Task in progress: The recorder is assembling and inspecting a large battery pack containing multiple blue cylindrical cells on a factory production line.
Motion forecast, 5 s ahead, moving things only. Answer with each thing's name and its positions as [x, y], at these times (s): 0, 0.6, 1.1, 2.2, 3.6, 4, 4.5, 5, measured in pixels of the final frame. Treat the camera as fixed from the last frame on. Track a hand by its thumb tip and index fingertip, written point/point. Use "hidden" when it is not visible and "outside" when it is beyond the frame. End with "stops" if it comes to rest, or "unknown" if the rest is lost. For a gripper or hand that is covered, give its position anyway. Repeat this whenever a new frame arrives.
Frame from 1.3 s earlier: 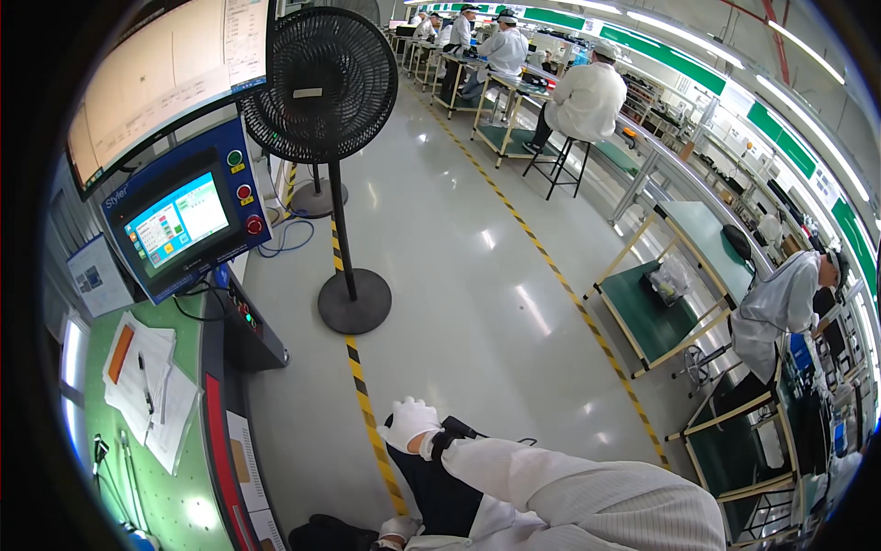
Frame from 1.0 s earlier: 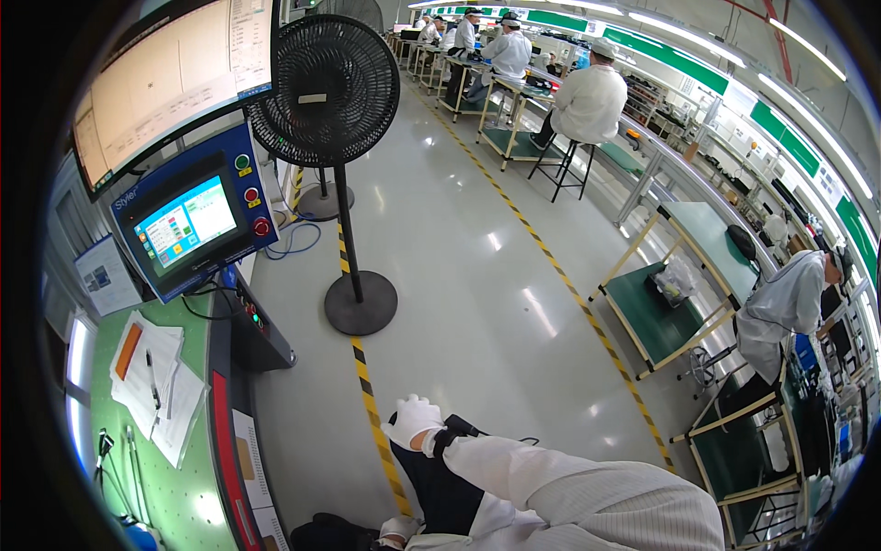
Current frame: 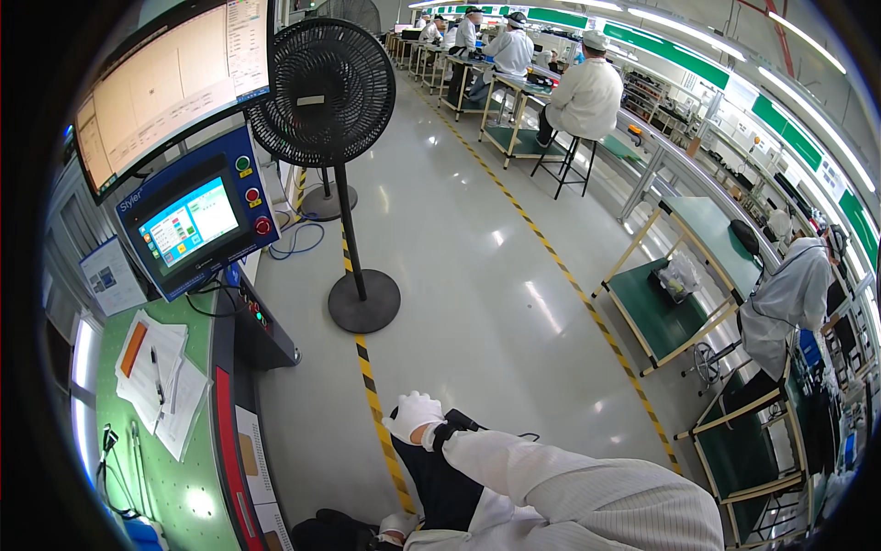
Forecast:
left hand: [420, 515]/[412, 519] [418, 515]/[411, 518] [418, 513]/[410, 516] [417, 512]/[409, 514] [423, 513]/[414, 511] [425, 511]/[416, 511] [380, 491]/[387, 507] [413, 502]/[407, 514]

